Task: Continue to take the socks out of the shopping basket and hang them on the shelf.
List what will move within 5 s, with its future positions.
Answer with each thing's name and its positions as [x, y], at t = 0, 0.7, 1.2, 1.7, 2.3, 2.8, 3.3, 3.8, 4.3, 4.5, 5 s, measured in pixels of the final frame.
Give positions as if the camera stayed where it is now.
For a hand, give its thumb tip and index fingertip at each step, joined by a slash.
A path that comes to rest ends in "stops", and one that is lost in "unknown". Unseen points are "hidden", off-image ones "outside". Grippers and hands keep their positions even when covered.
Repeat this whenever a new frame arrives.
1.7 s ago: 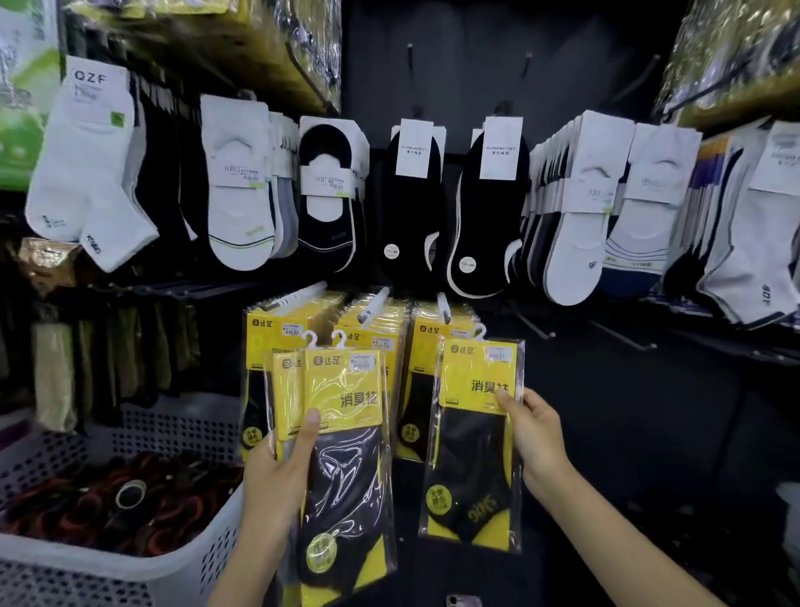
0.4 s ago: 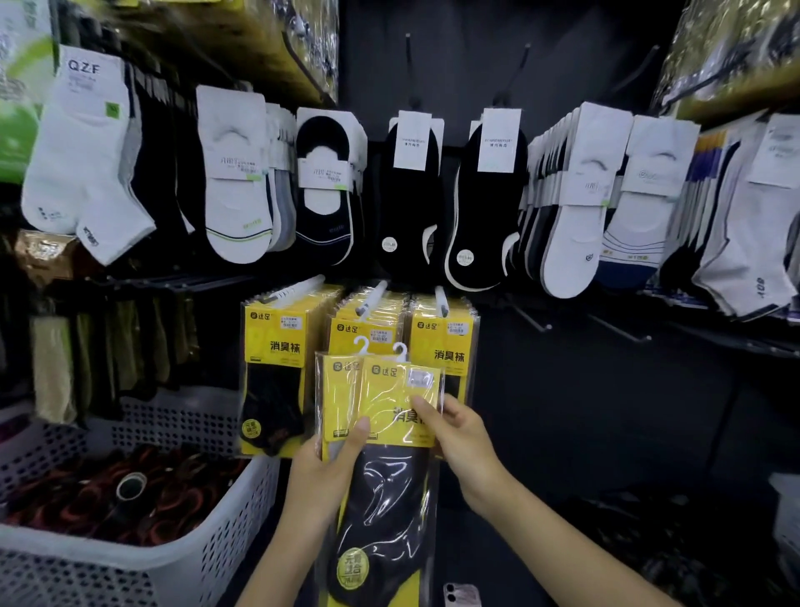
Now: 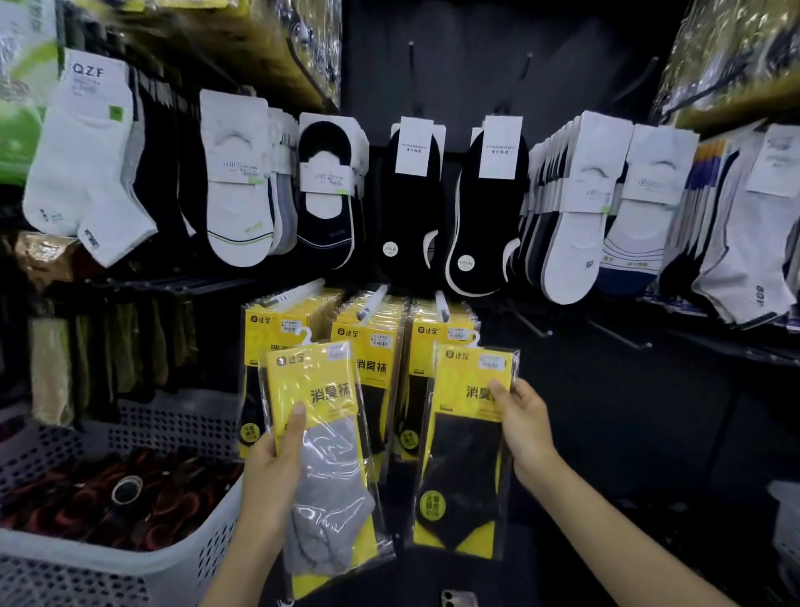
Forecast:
yellow pack of black socks: [465, 451] [433, 394] [439, 384] [439, 384] hidden hidden hidden hidden hidden hidden hidden
yellow pack of gray socks: [325, 469] [317, 466] [365, 477] [450, 446] [438, 412] [438, 386] stops
left hand: [303, 406]/[311, 438] [290, 404]/[305, 428] [347, 415]/[360, 415] [397, 444]/[412, 433] [396, 463]/[399, 445] [404, 582]/[389, 551] outside outside outside outside outside
right hand: [491, 380]/[482, 376] [461, 355]/[462, 372] [426, 398]/[419, 406] [483, 383]/[470, 390] [460, 366]/[457, 388] [481, 557]/[482, 548] outside outside outside outside outside

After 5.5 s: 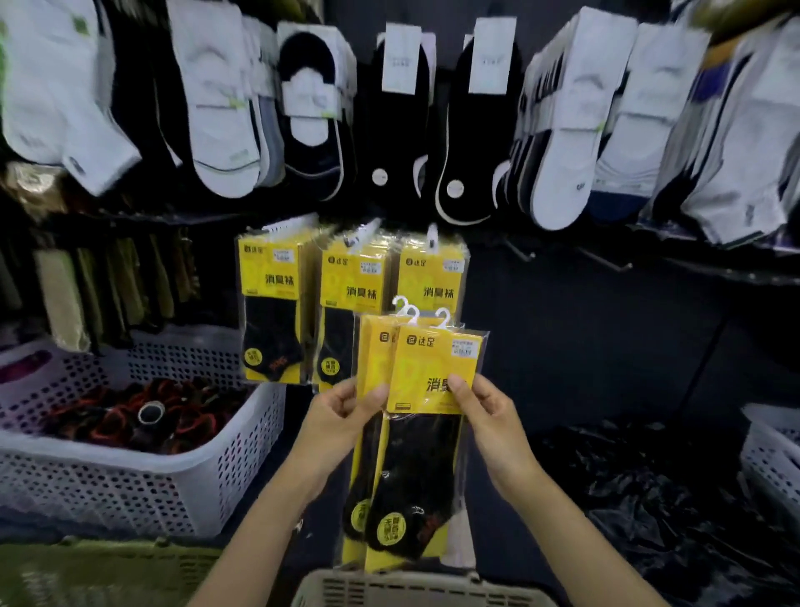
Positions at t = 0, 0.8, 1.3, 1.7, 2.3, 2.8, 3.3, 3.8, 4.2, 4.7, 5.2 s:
yellow pack of black socks with red logo: [421, 451] [423, 324] [421, 322] [426, 293] [426, 293] hidden hidden hidden hidden hidden hidden
yellow pack of black socks with yellow lettering: [371, 436] [295, 368] [330, 382] [370, 400] [434, 337] [424, 330] [428, 322] stops
yellow pack of black socks with yellow lettering: hidden [234, 309] [280, 316] [323, 335] [303, 371] [320, 373] [460, 376] [532, 354] [513, 344] [507, 322] [507, 322]
left hand: [384, 391]/[390, 379] [258, 322]/[269, 325] [298, 324]/[307, 324] [342, 335]/[346, 336] [267, 319]/[278, 315] [287, 321]/[298, 319] [450, 316]/[460, 321] [507, 319]/[489, 305] [500, 326]/[477, 309] [450, 478]/[437, 461] outside
right hand: [454, 380]/[436, 368] [441, 280]/[436, 275] [444, 293]/[455, 288] [397, 335]/[395, 328] [452, 282]/[445, 278] [452, 319]/[464, 322] [487, 315]/[479, 313] [549, 298]/[545, 295] [530, 303]/[529, 315] [516, 473]/[515, 472] outside

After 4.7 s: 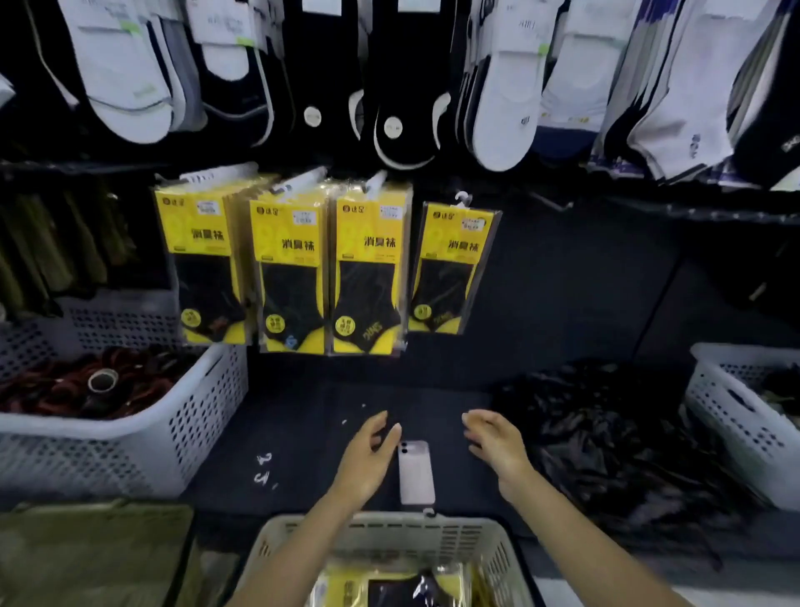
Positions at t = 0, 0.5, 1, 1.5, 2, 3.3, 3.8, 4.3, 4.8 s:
yellow pack of black socks with red logo: [394, 591] outside [388, 565] [368, 446] [433, 423] [454, 280] [454, 280] hidden hidden
yellow pack of gray socks: hidden hidden hidden [319, 451] [369, 394] [370, 333] [468, 332] [460, 301] [455, 274]
left hand: [397, 425]/[387, 410] outside/[301, 597] [330, 585]/[315, 584] [363, 457]/[356, 460] [399, 380]/[402, 397] [359, 285]/[373, 301] [451, 288]/[446, 276] [440, 273]/[421, 258] [419, 327]/[408, 309]
right hand: [462, 417]/[463, 416] outside/[464, 593] [426, 536]/[447, 536] [436, 463]/[457, 441] [451, 371]/[452, 374] [490, 282]/[490, 285] [499, 269]/[489, 275] [481, 248]/[476, 255] [485, 315]/[489, 313]

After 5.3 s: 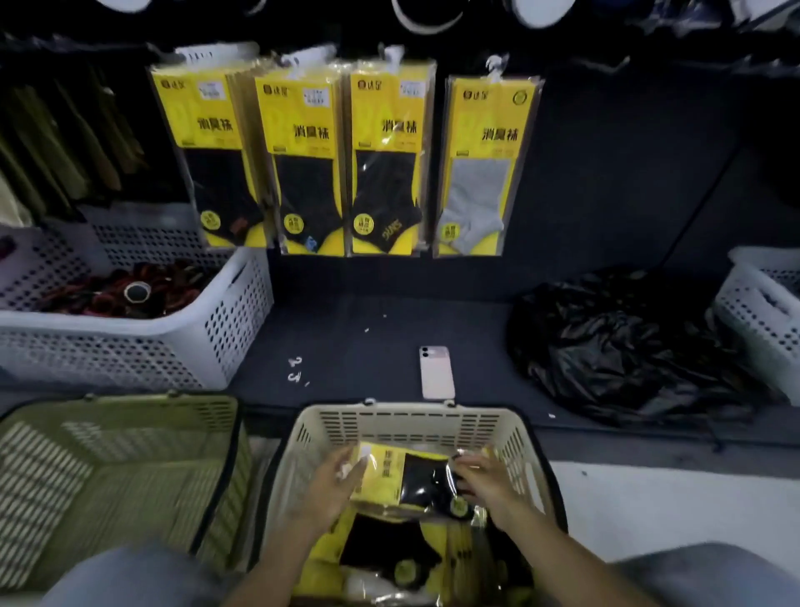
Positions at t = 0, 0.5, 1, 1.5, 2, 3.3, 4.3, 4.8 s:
yellow pack of black socks: [378, 547] [378, 548] [388, 422] [405, 325] [466, 280] [476, 163] [462, 144] hidden
yellow pack of white socks: [378, 588] [375, 587] [369, 455] [367, 362] [407, 267] [376, 93] [529, 152] [481, 127]
yellow pack of black socks with red logo: hidden hidden hidden hidden [375, 235] [320, 142] [376, 208] [370, 210]
left hand: [366, 464]/[362, 452] [336, 541]/[308, 520] [347, 431]/[350, 445] [390, 325]/[383, 320] [413, 237]/[425, 258] [353, 139]/[376, 165] [351, 145]/[331, 197] [345, 155]/[327, 204]
right hand: [449, 467]/[453, 468] [415, 536]/[427, 541] [434, 429]/[424, 424] [470, 331]/[476, 317] [472, 228]/[469, 223] [516, 148]/[525, 163] [548, 147]/[541, 152] [505, 137]/[503, 149]

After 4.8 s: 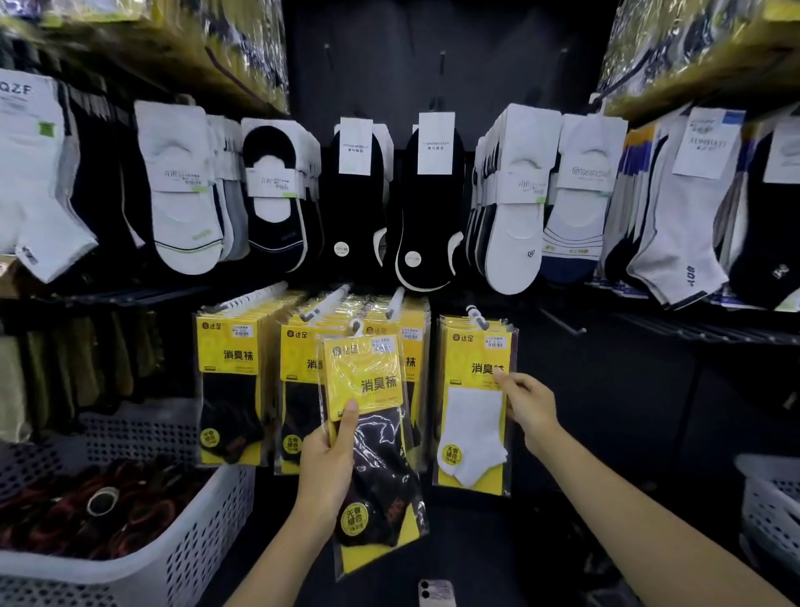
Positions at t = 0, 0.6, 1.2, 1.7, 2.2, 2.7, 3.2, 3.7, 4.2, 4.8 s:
yellow pack of white socks: [475, 408] [494, 385] [494, 385] hidden hidden hidden hidden hidden hidden hidden
yellow pack of black socks with red logo: [372, 448] [452, 482] [512, 431] [478, 405] [472, 399] stops
left hand: [353, 401]/[332, 449] [435, 425]/[447, 443] [467, 409]/[461, 393] [447, 418]/[436, 407] outside outside outside outside outside [398, 563]/[411, 567]
right hand: [494, 371]/[493, 379] [474, 416]/[464, 424] [514, 382]/[508, 377] [499, 407]/[505, 408] outside outside outside outside outside [479, 588]/[466, 567]

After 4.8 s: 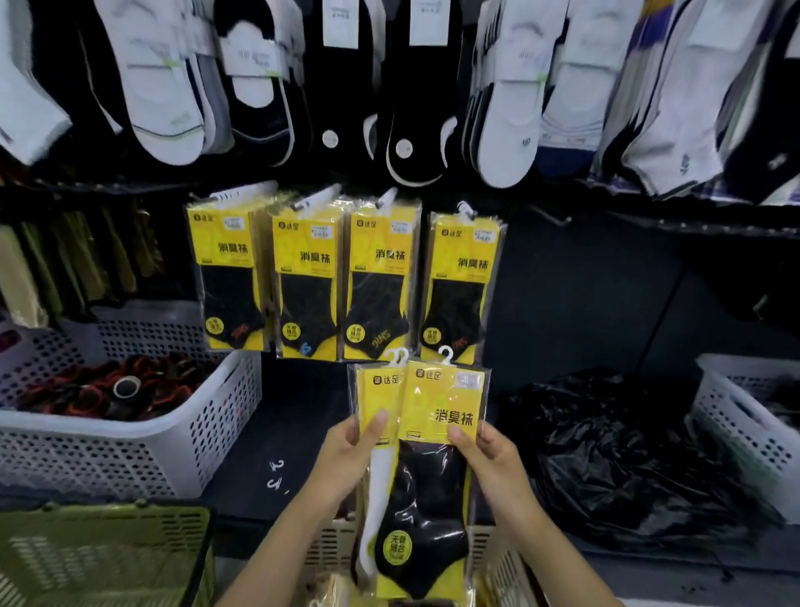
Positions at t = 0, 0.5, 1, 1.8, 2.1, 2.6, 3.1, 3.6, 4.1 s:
yellow pack of black socks: [431, 482] [491, 311] [458, 285] [440, 213] [440, 213] [440, 213] hidden hidden hidden
yellow pack of white socks with orange logo: [375, 482] [394, 330] [381, 312] [416, 333] [465, 304] [451, 273] [453, 243] stops
yellow pack of gray socks: hidden hidden hidden [377, 364] [372, 360] [364, 359] [380, 371] [423, 377] [480, 321]
yellow pack of black socks with red logo: hidden hidden hidden hidden hidden hidden [347, 307] [382, 306] [375, 353]
left hand: [383, 412]/[395, 418] [369, 299]/[376, 311] [363, 295]/[371, 298] [376, 296]/[393, 300] [345, 292]/[358, 294] [340, 297]/[353, 297] [368, 304]/[377, 305] [397, 298]/[405, 297] [349, 285]/[365, 283]
right hand: [450, 431]/[441, 419] [504, 281]/[497, 274] [480, 284]/[487, 295] [447, 305]/[448, 306] [509, 287]/[504, 286] [488, 265]/[484, 261] [476, 307]/[473, 314] [456, 308]/[453, 298] [503, 253]/[497, 246]

